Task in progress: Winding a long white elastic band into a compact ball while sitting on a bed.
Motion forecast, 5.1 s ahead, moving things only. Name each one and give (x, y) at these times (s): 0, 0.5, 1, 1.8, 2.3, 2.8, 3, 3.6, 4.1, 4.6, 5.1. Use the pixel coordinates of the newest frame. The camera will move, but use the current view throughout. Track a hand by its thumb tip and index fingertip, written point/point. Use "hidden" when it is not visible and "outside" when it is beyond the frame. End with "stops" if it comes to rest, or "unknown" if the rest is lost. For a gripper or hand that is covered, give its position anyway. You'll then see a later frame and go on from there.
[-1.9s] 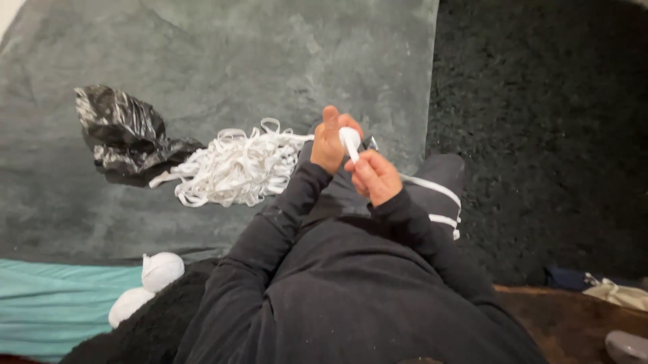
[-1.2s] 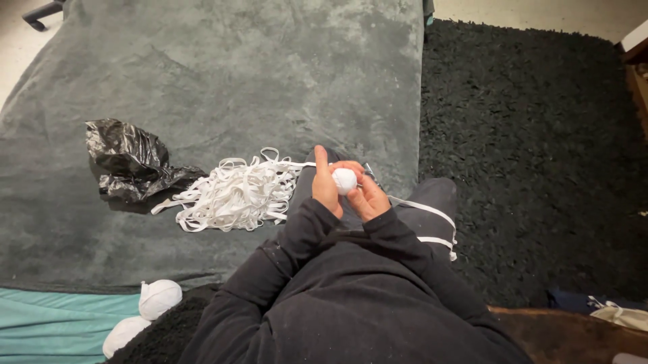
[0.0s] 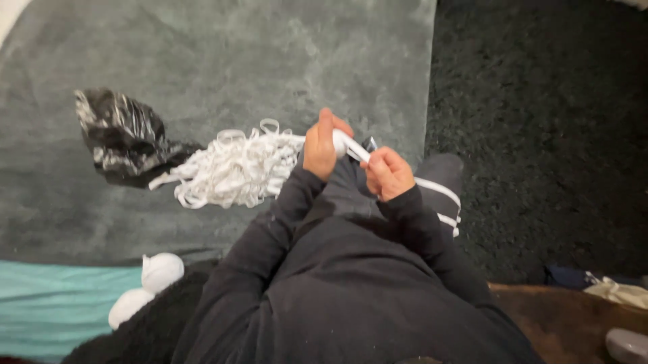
white elastic ball: (339, 143) (344, 142) (358, 151) (369, 150) (373, 145) (349, 154) (347, 154) (353, 180) (352, 193) (353, 189) (355, 169)
left hand: (323, 111)/(350, 134) (320, 110)/(356, 135) (334, 119)/(371, 143) (370, 153)/(373, 135) (386, 155)/(371, 127) (366, 145)/(356, 148) (348, 136)/(349, 143) (361, 167)/(367, 161) (363, 192)/(378, 167) (365, 182)/(378, 163) (374, 165)/(371, 153)
right hand: (372, 156)/(367, 163) (354, 162)/(348, 169) (364, 164)/(355, 152) (372, 162)/(360, 155) (378, 158)/(366, 155) (359, 172)/(361, 164) (361, 168)/(361, 170) (354, 195)/(357, 158) (349, 211)/(343, 171) (351, 208)/(348, 170) (351, 185)/(359, 157)

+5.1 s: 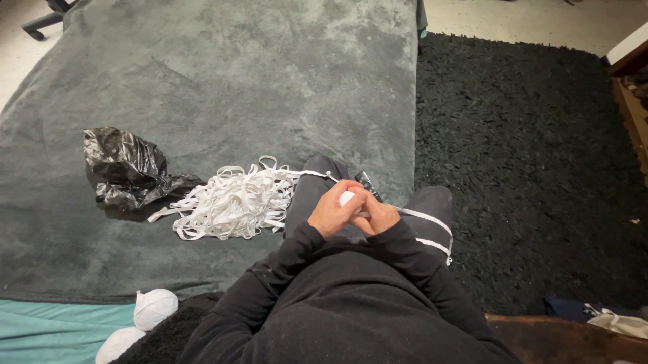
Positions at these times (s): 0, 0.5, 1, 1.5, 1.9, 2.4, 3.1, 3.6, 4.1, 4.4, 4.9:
white elastic ball: (348, 200) (343, 197) (343, 205) (346, 220) (348, 224) (352, 214) (320, 176) (225, 155) (191, 152) (261, 152) (334, 172)
long white elastic band: (420, 214) (420, 214) (421, 214) (421, 215) (420, 216) (421, 217) (413, 213) (413, 220) (413, 240) (408, 237) (404, 235)
left hand: (366, 197)/(363, 186) (346, 180)/(348, 192) (349, 188)/(355, 195) (366, 219)/(369, 185) (368, 221)/(370, 192) (355, 195)/(350, 202) (309, 156)/(333, 166) (207, 140)/(230, 146) (170, 140)/(194, 139) (240, 135)/(266, 139) (327, 151)/(347, 161)
right hand: (345, 216)/(352, 190) (345, 212)/(353, 200) (353, 208)/(355, 206) (352, 234)/(347, 204) (351, 239)/(346, 212) (358, 223)/(357, 201) (365, 208)/(361, 217) (524, 235)/(533, 232) (590, 285)/(603, 265) (476, 264)/(483, 228) (445, 228)/(451, 201)

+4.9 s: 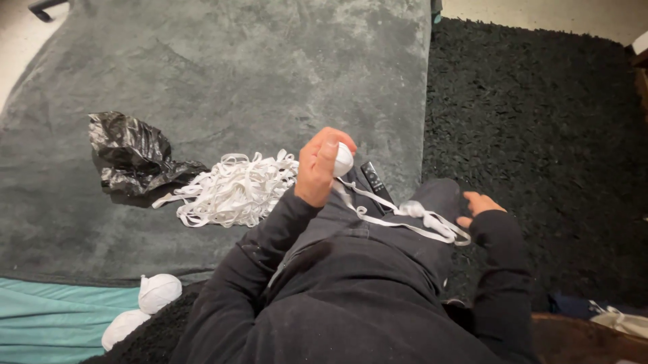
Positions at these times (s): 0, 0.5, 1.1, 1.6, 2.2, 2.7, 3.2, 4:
white elastic ball: (341, 159) (385, 182) (201, 139) (225, 138) (369, 165) (239, 137) (194, 140) (353, 136)
long white elastic band: (410, 224) (428, 210) (417, 207) (426, 214) (426, 211) (408, 196) (416, 221) (426, 212)
left hand: (335, 136)/(355, 147) (389, 162)/(402, 169) (183, 125)/(205, 127) (213, 125)/(230, 129) (369, 145)/(383, 154) (221, 119)/(245, 125) (178, 125)/(201, 129) (343, 111)/(365, 125)
right hand: (452, 219)/(460, 192) (365, 206)/(364, 183) (510, 222)/(506, 220) (598, 242)/(597, 259) (362, 192)/(355, 184) (457, 205)/(456, 206) (559, 249)/(559, 253) (355, 167)/(348, 170)

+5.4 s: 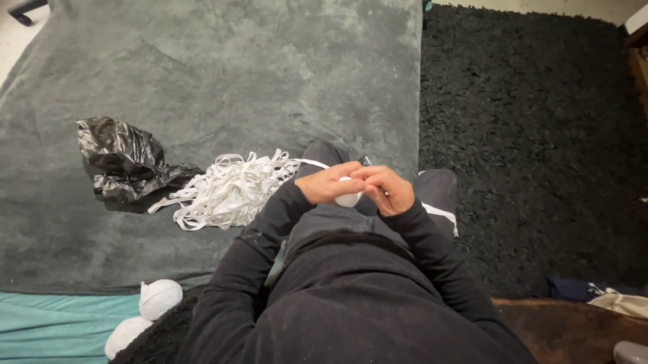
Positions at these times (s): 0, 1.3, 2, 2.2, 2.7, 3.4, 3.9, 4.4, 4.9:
white elastic ball: (347, 192) (356, 180) (345, 178) (335, 172) (331, 171) (338, 181) (351, 190) (361, 190) (350, 182)
long white elastic band: (433, 209) (430, 207) (427, 206) (424, 207) (357, 174) (422, 206) stops
left hand: (363, 183)/(358, 184) (362, 173)/(349, 167) (331, 160)/(347, 166) (321, 148)/(343, 163) (320, 144)/(347, 166) (321, 147)/(353, 169) (326, 153)/(369, 183) (378, 204)/(361, 173) (354, 161)/(368, 164)
right hand: (362, 186)/(359, 186) (370, 167)/(371, 172) (348, 178)/(355, 182) (349, 180)/(349, 185) (361, 171)/(364, 174) (352, 180)/(351, 184) (366, 192)/(357, 204) (369, 181)/(359, 199) (359, 171)/(354, 173)

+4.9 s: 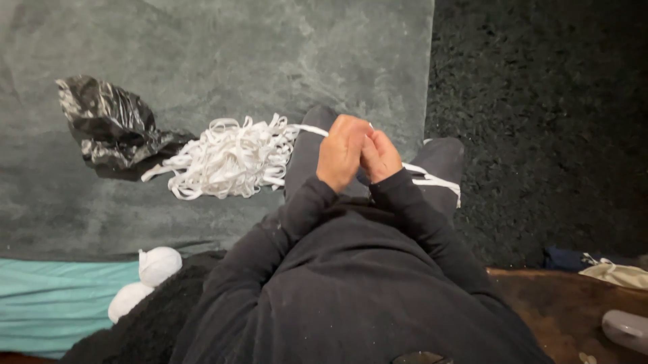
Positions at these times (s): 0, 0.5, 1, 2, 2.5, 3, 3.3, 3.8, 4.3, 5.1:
white elastic ball: (353, 151) (341, 141) (336, 132) (352, 147) (366, 150) (368, 141) (357, 141) (338, 134) (341, 136) (361, 141)
long white elastic band: (425, 175) (368, 133) (421, 171) (424, 174) (428, 175) (435, 178) (431, 176) (357, 134) (423, 172) (430, 178)
left hand: (358, 128)/(373, 131) (335, 112)/(358, 130) (322, 103)/(348, 121) (344, 107)/(368, 136) (372, 135)/(381, 134) (362, 126)/(369, 120) (376, 137)/(362, 125) (333, 109)/(346, 121) (339, 113)/(350, 126) (351, 115)/(377, 128)
right hand: (363, 139)/(357, 140) (384, 124)/(380, 137) (354, 151)/(347, 160) (369, 153)/(362, 152) (377, 155)/(368, 153) (374, 149)/(370, 137) (361, 155)/(366, 145) (368, 129)/(365, 137) (353, 144)/(352, 148) (374, 143)/(360, 132)

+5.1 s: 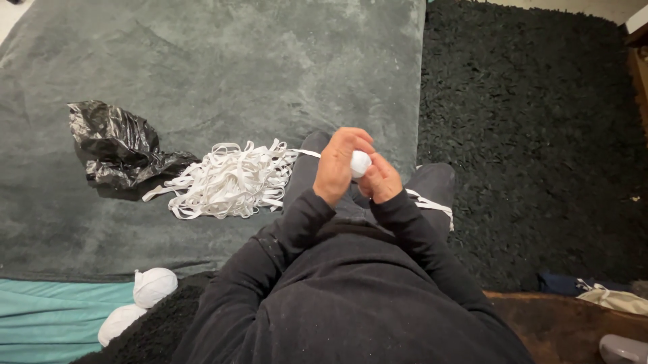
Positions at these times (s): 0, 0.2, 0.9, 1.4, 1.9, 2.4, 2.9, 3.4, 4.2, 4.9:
white elastic ball: (358, 164) (371, 166) (351, 152) (336, 142) (345, 156) (357, 162) (355, 161) (342, 140) (357, 160) (340, 144)
long white elastic band: (423, 200) (428, 202) (428, 204) (356, 149) (416, 196) (418, 197) (421, 197) (419, 199) (419, 200) (360, 148)
left hand: (350, 139)/(373, 152) (385, 181)/(382, 149) (359, 157)/(358, 155) (317, 124)/(345, 132) (324, 128)/(357, 144) (342, 140)/(368, 146) (367, 154)/(360, 154) (321, 111)/(354, 129) (336, 131)/(370, 148) (328, 120)/(350, 135)
right hand: (370, 167)/(357, 157) (378, 167)/(366, 155) (361, 160)/(354, 167) (370, 150)/(363, 161) (349, 166)/(349, 152) (363, 171)/(354, 157) (364, 157)/(353, 169) (356, 162)/(352, 169) (364, 171)/(356, 158) (375, 151)/(367, 162)

